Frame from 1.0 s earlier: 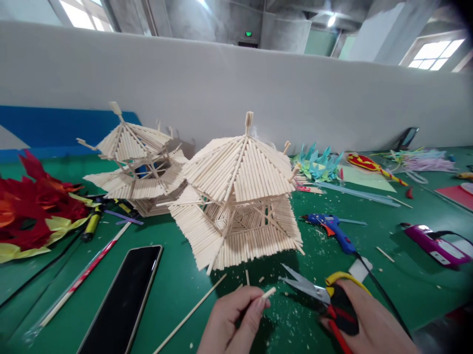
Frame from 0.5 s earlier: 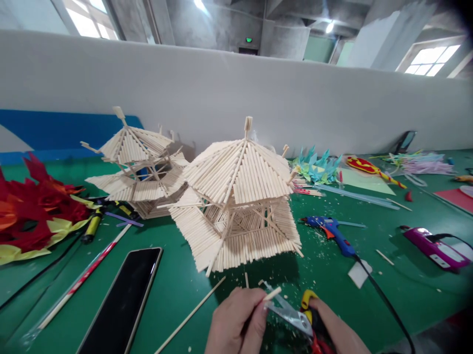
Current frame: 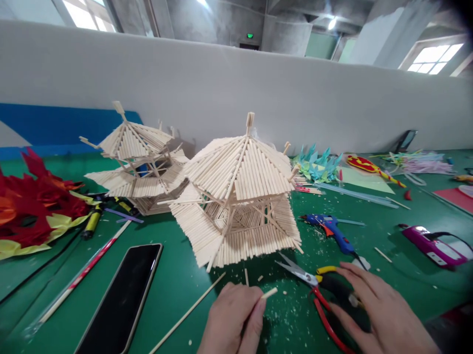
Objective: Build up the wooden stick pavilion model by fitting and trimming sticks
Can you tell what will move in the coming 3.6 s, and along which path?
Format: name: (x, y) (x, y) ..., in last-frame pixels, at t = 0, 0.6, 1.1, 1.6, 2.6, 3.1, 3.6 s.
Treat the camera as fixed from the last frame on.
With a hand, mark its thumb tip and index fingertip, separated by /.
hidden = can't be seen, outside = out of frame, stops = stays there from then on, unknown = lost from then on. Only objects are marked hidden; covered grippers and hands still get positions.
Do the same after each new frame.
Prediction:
scissors with red and yellow handles: (322, 287) (324, 286) (324, 286) (324, 286) (324, 307) (312, 316) (297, 328)
short wooden stick: (268, 295) (270, 309) (266, 319) (262, 329) (255, 283) (257, 281) (266, 284)
left hand: (262, 304)/(268, 310) (255, 314)/(263, 308) unknown
right hand: (334, 306)/(333, 275) (279, 308)/(274, 308) (271, 343)/outside (263, 330)/(273, 338) (345, 320)/(331, 297) unknown

